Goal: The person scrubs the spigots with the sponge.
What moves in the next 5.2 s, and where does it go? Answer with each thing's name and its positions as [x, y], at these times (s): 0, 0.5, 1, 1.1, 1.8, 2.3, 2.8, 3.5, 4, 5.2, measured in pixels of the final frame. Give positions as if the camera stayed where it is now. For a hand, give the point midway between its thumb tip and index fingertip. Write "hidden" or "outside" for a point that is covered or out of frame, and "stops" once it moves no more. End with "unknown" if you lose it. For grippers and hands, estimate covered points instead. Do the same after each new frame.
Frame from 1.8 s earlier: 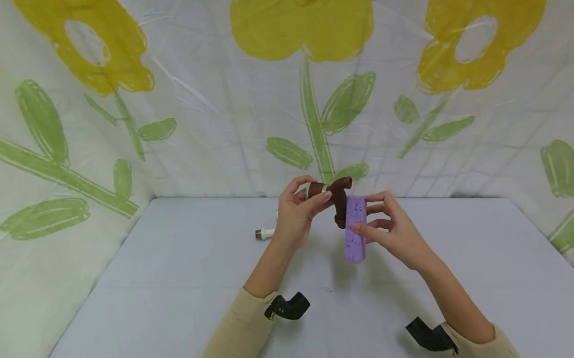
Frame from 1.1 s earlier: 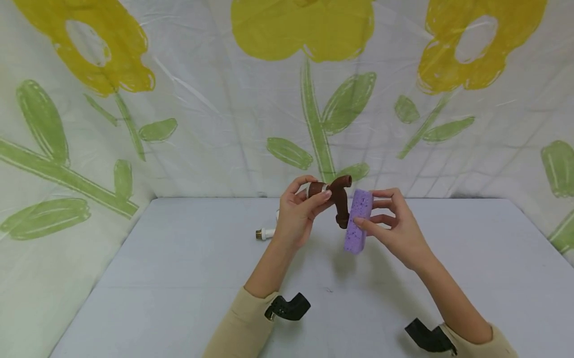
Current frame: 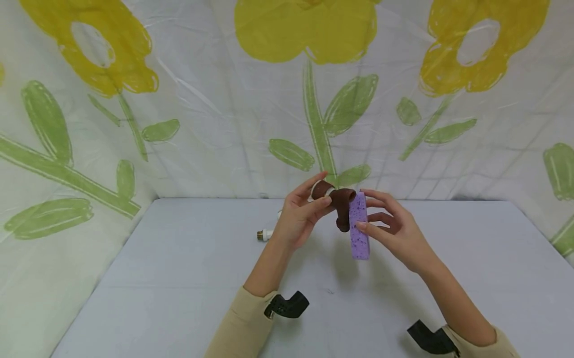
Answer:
brown spigot: [339, 200] [342, 212] [348, 211] [349, 212] [347, 214] [351, 220] [353, 219] [358, 226] [359, 225] [357, 217]
purple sponge: [359, 226] [360, 220] [365, 215] [365, 214] [366, 211] [375, 203] [380, 202] [391, 197] [391, 197] [391, 204]
left hand: [325, 185] [330, 198] [336, 200] [337, 199] [344, 197] [348, 208] [348, 209] [350, 210] [350, 209] [342, 200]
right hand: [355, 209] [358, 206] [364, 201] [365, 200] [367, 199] [382, 191] [385, 188] [396, 185] stops

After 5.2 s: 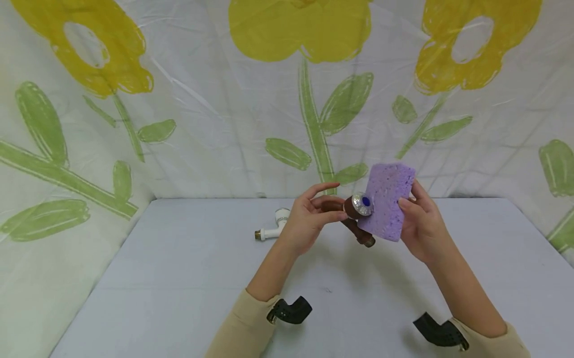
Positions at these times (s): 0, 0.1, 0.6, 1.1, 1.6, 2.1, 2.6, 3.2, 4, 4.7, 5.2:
brown spigot: [353, 216] [351, 216] [341, 211] [341, 212] [340, 213] [340, 219] [340, 222] [340, 222] [333, 219] stops
purple sponge: [387, 202] [387, 203] [384, 212] [384, 216] [384, 223] [393, 234] [393, 240] [389, 236] [384, 228] [379, 234] [379, 236]
left hand: [339, 199] [337, 198] [326, 195] [325, 197] [325, 198] [328, 207] [331, 212] [334, 211] [331, 206] stops
right hand: [393, 185] [392, 187] [389, 195] [387, 200] [384, 206] [379, 213] [372, 220] [370, 220] [364, 225] [362, 236] [361, 240]

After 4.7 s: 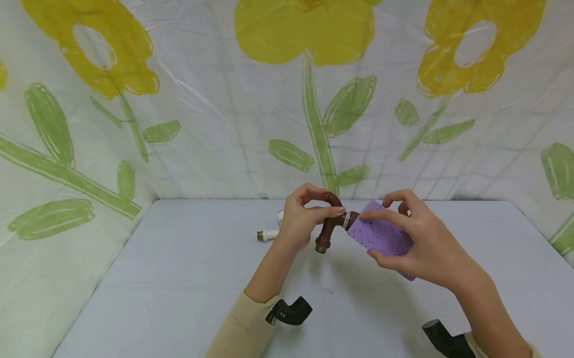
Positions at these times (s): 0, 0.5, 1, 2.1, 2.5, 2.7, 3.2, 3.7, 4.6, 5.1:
brown spigot: [335, 219] [334, 219] [335, 216] [336, 207] [336, 210] [338, 213] [332, 207] [336, 210] stops
purple sponge: [382, 236] [382, 237] [386, 231] [369, 229] [371, 222] [377, 217] [367, 218] [374, 210] [378, 208] [382, 205]
left hand: [333, 205] [333, 204] [334, 199] [327, 193] [330, 196] [332, 198] [324, 191] [329, 195] [331, 197] [328, 194]
right hand: [364, 237] [364, 241] [369, 229] [370, 216] [371, 210] [377, 201] [366, 208] [373, 201] [378, 196] [381, 193]

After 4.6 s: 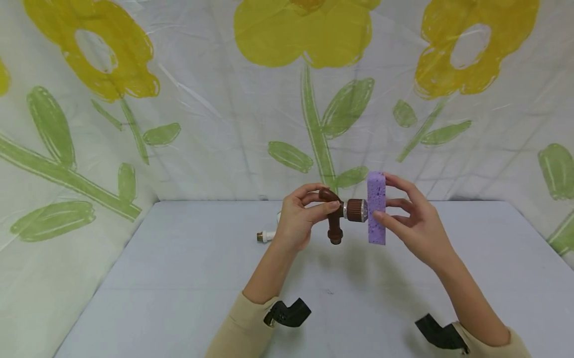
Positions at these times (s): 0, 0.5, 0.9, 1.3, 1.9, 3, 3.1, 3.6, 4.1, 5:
brown spigot: [336, 212] [337, 209] [335, 213] [337, 214] [337, 211] [351, 227] stops
white spigot: [269, 236] [269, 236] [269, 236] [269, 236] [269, 236] [269, 236] [269, 236] [269, 236] [269, 236] [284, 233]
purple sponge: [377, 208] [380, 206] [385, 207] [398, 206] [411, 208] [419, 208] [420, 208] [418, 208] [395, 204] [375, 204]
left hand: [330, 197] [326, 195] [325, 196] [327, 199] [337, 203] [353, 223] [352, 224] [339, 215] [293, 212] [272, 235]
right hand: [376, 197] [379, 194] [384, 194] [397, 194] [410, 195] [421, 196] [422, 196] [418, 196] [393, 192] [373, 190]

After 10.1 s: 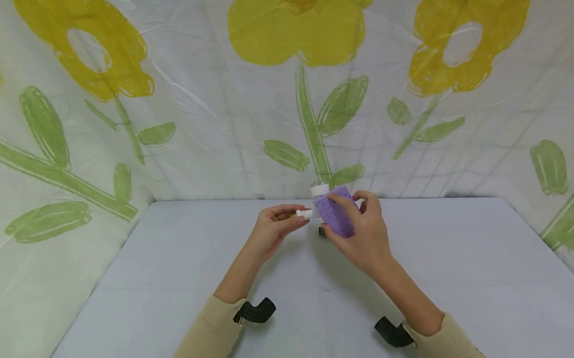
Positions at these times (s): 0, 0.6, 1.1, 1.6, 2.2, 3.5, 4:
white spigot: [311, 209] [321, 219] [321, 215] [316, 207] [312, 205] [312, 200] [307, 203]
purple sponge: [336, 212] [344, 206] [347, 206] [340, 210] [335, 212] [332, 214] [325, 220]
left hand: [300, 215] [308, 221] [307, 219] [301, 213] [300, 211] [302, 214] [295, 201]
right hand: [326, 212] [334, 205] [335, 203] [327, 208] [324, 212] [321, 215] [317, 221]

